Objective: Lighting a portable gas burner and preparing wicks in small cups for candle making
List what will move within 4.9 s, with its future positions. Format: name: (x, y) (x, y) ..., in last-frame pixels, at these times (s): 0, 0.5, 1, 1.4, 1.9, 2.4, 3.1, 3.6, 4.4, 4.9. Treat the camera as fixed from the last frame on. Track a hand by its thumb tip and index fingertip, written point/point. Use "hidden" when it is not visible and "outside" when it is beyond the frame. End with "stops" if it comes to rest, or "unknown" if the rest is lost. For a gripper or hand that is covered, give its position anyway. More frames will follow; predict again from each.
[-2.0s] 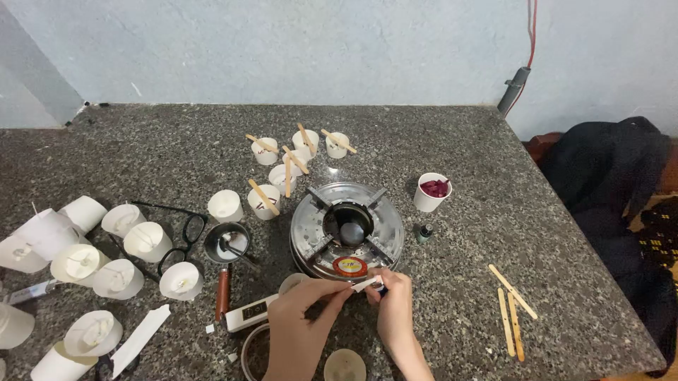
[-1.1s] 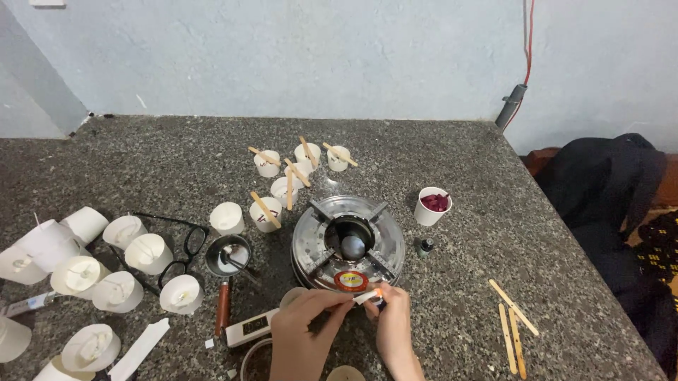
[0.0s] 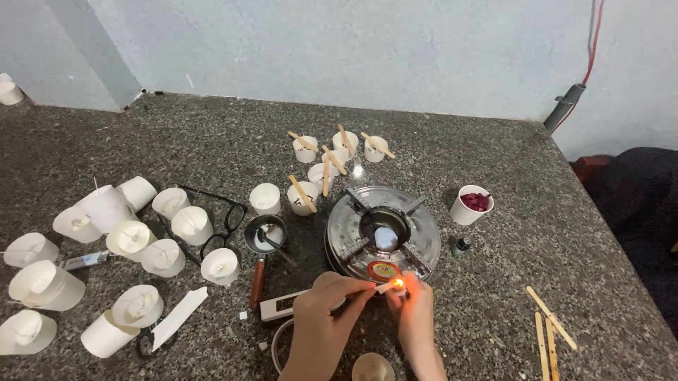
small white paper strip: (387, 287) (383, 228) hidden hidden hidden hidden hidden hidden hidden hidden
white and blue lighter: (403, 294) (451, 325) (462, 348) (471, 326) (484, 330) stops
left hand: (369, 293)/(373, 286) (375, 231)/(377, 227) (282, 291)/(274, 284) (260, 326)/(267, 323) (343, 274)/(336, 257) (351, 260)/(347, 246) (351, 260)/(347, 248) (351, 261)/(347, 247) (350, 262)/(345, 247) (294, 277)/(286, 267)
right hand: (401, 275)/(406, 299) (478, 308)/(441, 339) (493, 337)/(443, 326) (460, 322)/(470, 320) (367, 303)/(381, 308) (356, 294)/(372, 302) (366, 300)/(379, 311) (371, 305)/(387, 315) (378, 309)/(392, 315) (386, 308)/(399, 322)

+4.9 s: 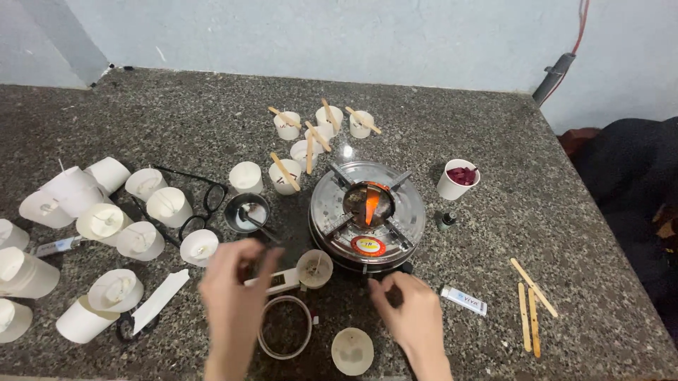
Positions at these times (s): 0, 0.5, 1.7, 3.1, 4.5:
small metal pan with wooden handle: (247, 215) (250, 214) (374, 202) stops
metal spoon: (258, 224) (260, 223) (385, 216) (388, 204) (380, 217)
left hand: (276, 257)/(267, 247) (250, 256)/(246, 263) (364, 243)/(360, 251) stops
right hand: (371, 284)/(384, 297) (367, 288)/(369, 297) (397, 237)/(397, 222) (409, 214)/(404, 204) (393, 233)/(388, 223)

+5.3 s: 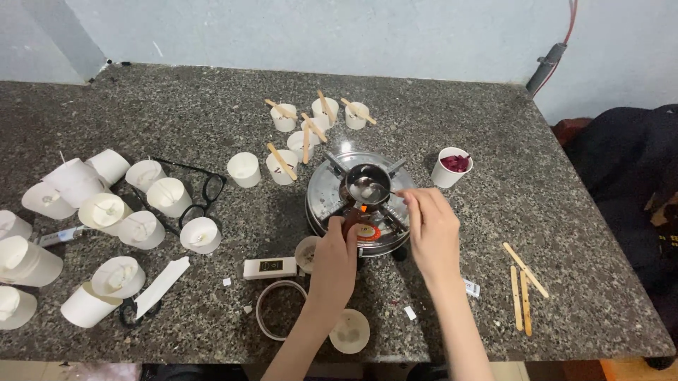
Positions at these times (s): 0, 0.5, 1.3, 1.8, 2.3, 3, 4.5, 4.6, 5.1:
right hand: (408, 197)/(400, 194) (402, 202)/(392, 198) (396, 204)/(389, 199) (398, 206)/(390, 201) (400, 216)/(390, 208) (402, 216)/(390, 210) (391, 207)/(387, 196) (400, 204)/(395, 194) (419, 170)/(404, 183)

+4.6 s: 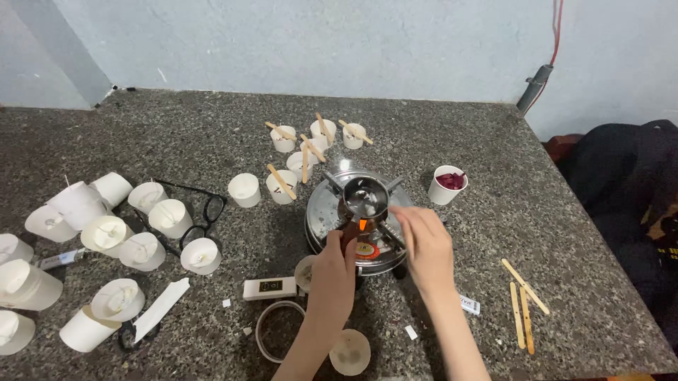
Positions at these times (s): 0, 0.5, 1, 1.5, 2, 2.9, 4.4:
right hand: (398, 221)/(393, 213) (415, 188)/(401, 201) (414, 192)/(395, 207) (420, 191)/(401, 207) (405, 218)/(390, 216) (407, 206)/(399, 204) (406, 212)/(391, 208)

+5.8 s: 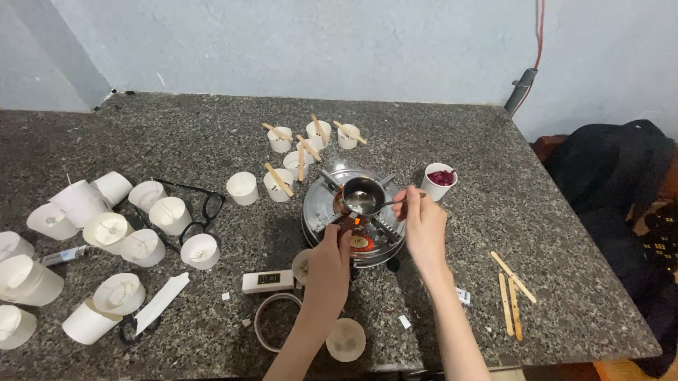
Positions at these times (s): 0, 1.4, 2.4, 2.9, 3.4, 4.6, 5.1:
metal spoon: (381, 204) (365, 206) (373, 204) (379, 206) (382, 205) (367, 205) (372, 205)
right hand: (413, 187)/(394, 201) (377, 206)/(370, 209) (388, 202)/(381, 203) (406, 189)/(389, 204) (413, 188)/(394, 202) (385, 209)/(373, 206) (390, 209)/(379, 206)

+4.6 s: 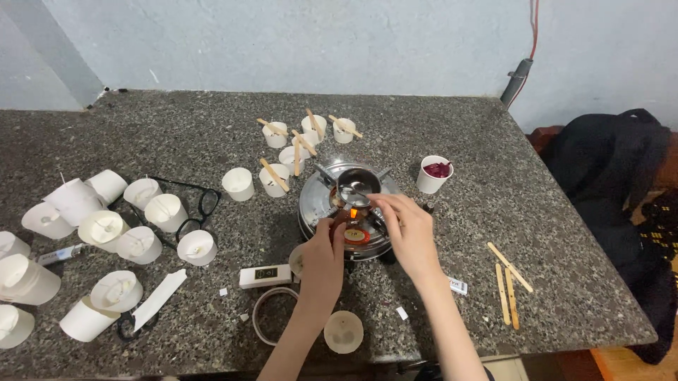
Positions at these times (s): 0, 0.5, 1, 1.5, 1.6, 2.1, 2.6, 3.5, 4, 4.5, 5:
right hand: (380, 201)/(368, 199) (385, 201)/(374, 199) (383, 206)/(375, 200) (388, 207)/(382, 205) (387, 207)/(380, 204) (386, 210)/(378, 205) (391, 203)/(382, 199) (385, 206)/(376, 202) (385, 207)/(379, 201) stops

